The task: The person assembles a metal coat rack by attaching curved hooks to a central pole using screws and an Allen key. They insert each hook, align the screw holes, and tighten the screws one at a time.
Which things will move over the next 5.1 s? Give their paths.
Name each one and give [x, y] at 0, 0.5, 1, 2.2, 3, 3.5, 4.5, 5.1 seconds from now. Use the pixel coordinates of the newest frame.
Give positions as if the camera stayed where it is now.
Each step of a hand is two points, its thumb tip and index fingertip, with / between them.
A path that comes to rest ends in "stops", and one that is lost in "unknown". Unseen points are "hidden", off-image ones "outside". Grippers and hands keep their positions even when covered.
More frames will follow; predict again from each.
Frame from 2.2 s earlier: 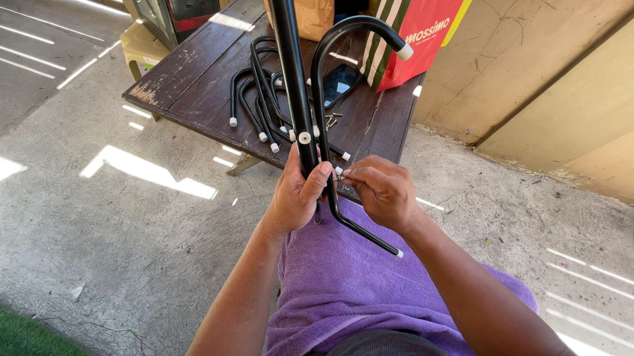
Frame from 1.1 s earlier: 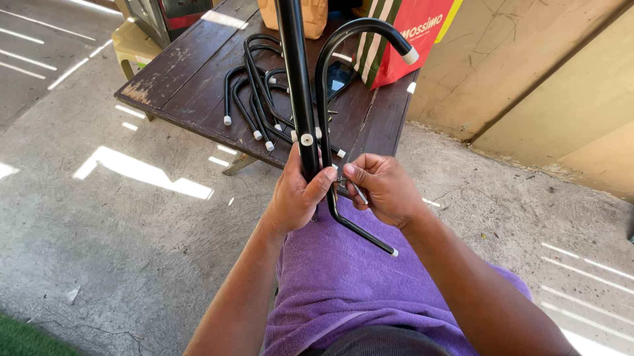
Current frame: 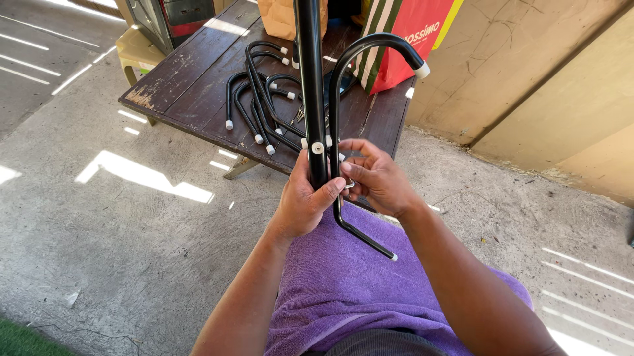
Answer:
black coat rack pole with attached hooks: [313, 104] [280, 99] [298, 99] [278, 99] [290, 98] [291, 92] [292, 96] [228, 88]
silver Allen key: [350, 184] [343, 182] [343, 168] [337, 187] [344, 191] [336, 160] [336, 182] [304, 173]
left hand: [341, 179]/[334, 155] [321, 164]/[311, 155] [331, 172]/[323, 154] [317, 163]/[311, 153] [323, 166]/[316, 156] [323, 162]/[318, 150] [324, 166]/[318, 159] [289, 163]/[281, 152]
right hand: [350, 162]/[342, 155] [341, 206]/[347, 180] [337, 146]/[338, 139] [340, 211]/[347, 215] [355, 208]/[356, 193] [333, 149]/[339, 144] [332, 176]/[343, 190] [304, 173]/[315, 190]

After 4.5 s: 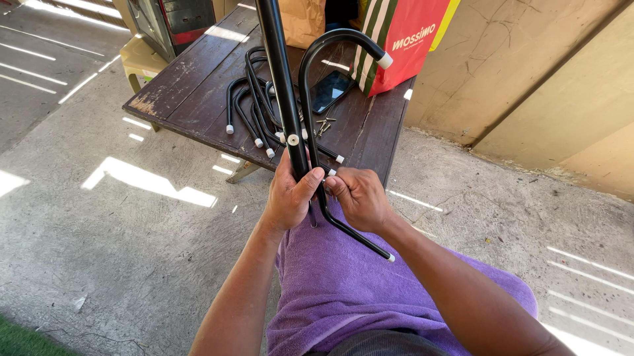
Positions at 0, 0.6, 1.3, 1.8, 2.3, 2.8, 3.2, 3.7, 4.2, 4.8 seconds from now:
black coat rack pole with attached hooks: [285, 102] [223, 96] [201, 99] [207, 94] [228, 86] [248, 70] [242, 79] [240, 88] [269, 95] [296, 89]
silver Allen key: [332, 185] [300, 177] hidden hidden hidden hidden hidden hidden hidden [341, 145]
black curved hook with white caps: [266, 109] [266, 109] [266, 109] [256, 103] [285, 99] [289, 117] [283, 123] [276, 131] [286, 133] [314, 133]
left hand: [319, 169]/[313, 162] [285, 167]/[277, 156] [265, 162]/[256, 149] [267, 169]/[249, 150] [284, 140]/[265, 136] [319, 135]/[276, 125] [304, 136]/[274, 130] [297, 146]/[269, 141] [311, 147]/[282, 140] [335, 145]/[298, 142]
right hand: [327, 178]/[339, 193] [299, 176]/[311, 193] [300, 142]/[307, 134] [287, 126]/[291, 117] [335, 195]/[326, 175] [340, 212]/[331, 194] [334, 218]/[326, 196] [318, 148]/[316, 138] [312, 144]/[303, 129] [329, 145]/[326, 137]

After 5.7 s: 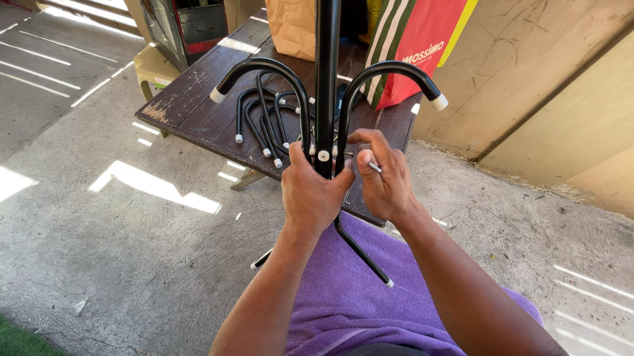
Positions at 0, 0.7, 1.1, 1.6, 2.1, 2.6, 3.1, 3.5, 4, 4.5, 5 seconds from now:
silver Allen key: [374, 167] [372, 168] [378, 148] [371, 153] [363, 157] [368, 150] [362, 171] [371, 145] [357, 159] [354, 149] [360, 162]
right hand: [361, 152]/[355, 142] [350, 163]/[359, 144] [381, 154]/[369, 155] [371, 156]/[370, 155] [365, 162]/[367, 151] [373, 158]/[366, 150] [364, 169]/[361, 165] [372, 130]/[376, 124] [378, 206]/[357, 183] [378, 175]/[358, 138] [351, 181]/[357, 167]

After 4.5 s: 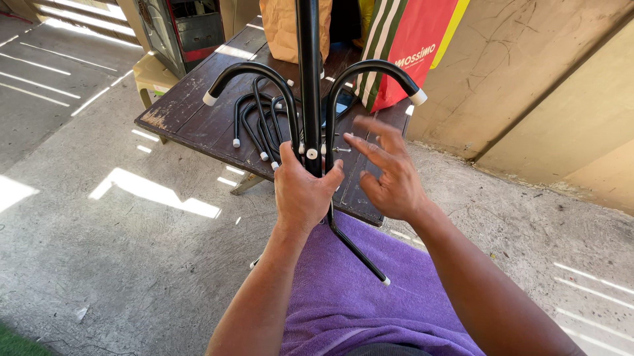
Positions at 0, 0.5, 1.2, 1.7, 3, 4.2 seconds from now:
silver Allen key: [347, 149] [353, 162] [344, 164] [347, 145] [342, 163] [348, 169]
right hand: [371, 174]/[350, 139] [344, 181]/[350, 167] [342, 199]/[352, 192] [345, 122]/[352, 137] [339, 187]/[348, 185] [346, 186]/[349, 162]

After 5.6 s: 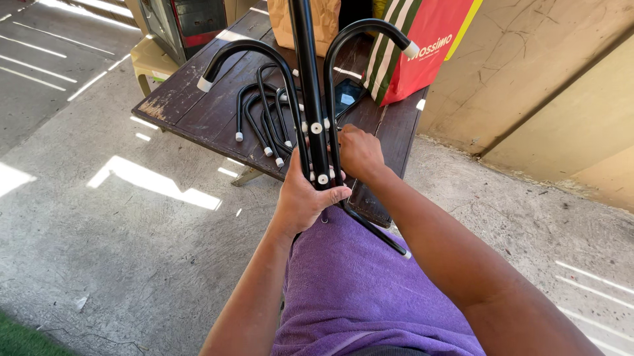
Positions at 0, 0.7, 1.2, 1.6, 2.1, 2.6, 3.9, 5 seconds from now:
black coat rack pole with attached hooks: [312, 99] [315, 101] [315, 96] [322, 97] [331, 98] [338, 104] [325, 99] [328, 99]
silver Allen key: hidden hidden [379, 152] [378, 161] [376, 174] hidden [367, 163] [370, 165]
black curved hook with white caps: [333, 124] [335, 123] [335, 118] [340, 119] [348, 119] [354, 128] [343, 119] [347, 120]
small metal screw: hidden hidden [351, 151] [351, 168] [354, 171] [356, 177] [350, 166] [356, 168]
left hand: [351, 190]/[325, 149] [350, 191]/[335, 164] [351, 185]/[335, 165] [358, 185]/[339, 161] [361, 188]/[346, 161] [364, 195]/[348, 169] [356, 186]/[341, 165] [362, 186]/[344, 163]
right hand: [329, 144]/[336, 145] [324, 152]/[327, 145] [359, 155]/[357, 153] [356, 172]/[355, 164] [356, 166]/[363, 155] [357, 171]/[361, 185] [376, 166]/[374, 136] [365, 168]/[372, 165]

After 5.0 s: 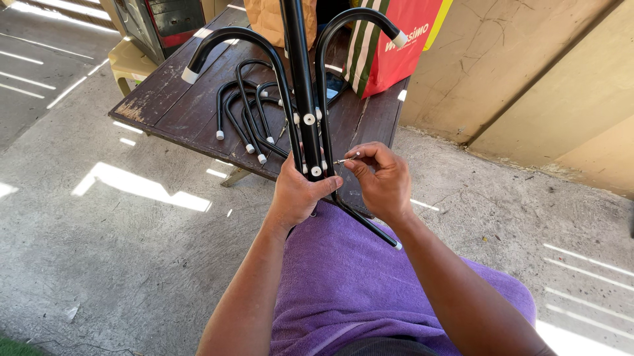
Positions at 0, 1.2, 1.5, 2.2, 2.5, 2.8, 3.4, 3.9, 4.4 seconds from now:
black coat rack pole with attached hooks: [304, 95] [306, 96] [311, 97] [291, 91] [286, 92] [293, 92] [293, 89] [316, 95] [305, 93]
silver Allen key: [351, 158] [347, 151] [348, 161] [335, 144] [338, 167] [338, 161] [341, 171] [347, 157] [345, 180]
black curved hook with white caps: [324, 115] [325, 117] [328, 118] [313, 112] [307, 110] [313, 111] [315, 111] [333, 121] [324, 118]
small metal screw: [337, 162] [336, 165] [338, 167] [327, 159] [324, 158] [330, 158] [329, 160] [339, 170] [333, 166]
left hand: [343, 180]/[324, 158] [342, 183]/[325, 159] [341, 186]/[325, 161] [333, 176]/[316, 157] [331, 174]/[314, 156] [336, 174]/[317, 156] [335, 177]/[319, 159] [342, 188]/[330, 163] [339, 184]/[323, 159]
right hand: [346, 162]/[352, 158] [342, 154]/[344, 152] [346, 150]/[345, 144] [357, 160]/[331, 131] [358, 197]/[341, 162] [337, 174]/[342, 162] [344, 185]/[345, 186] [338, 130]/[342, 130] [347, 212]/[350, 207]

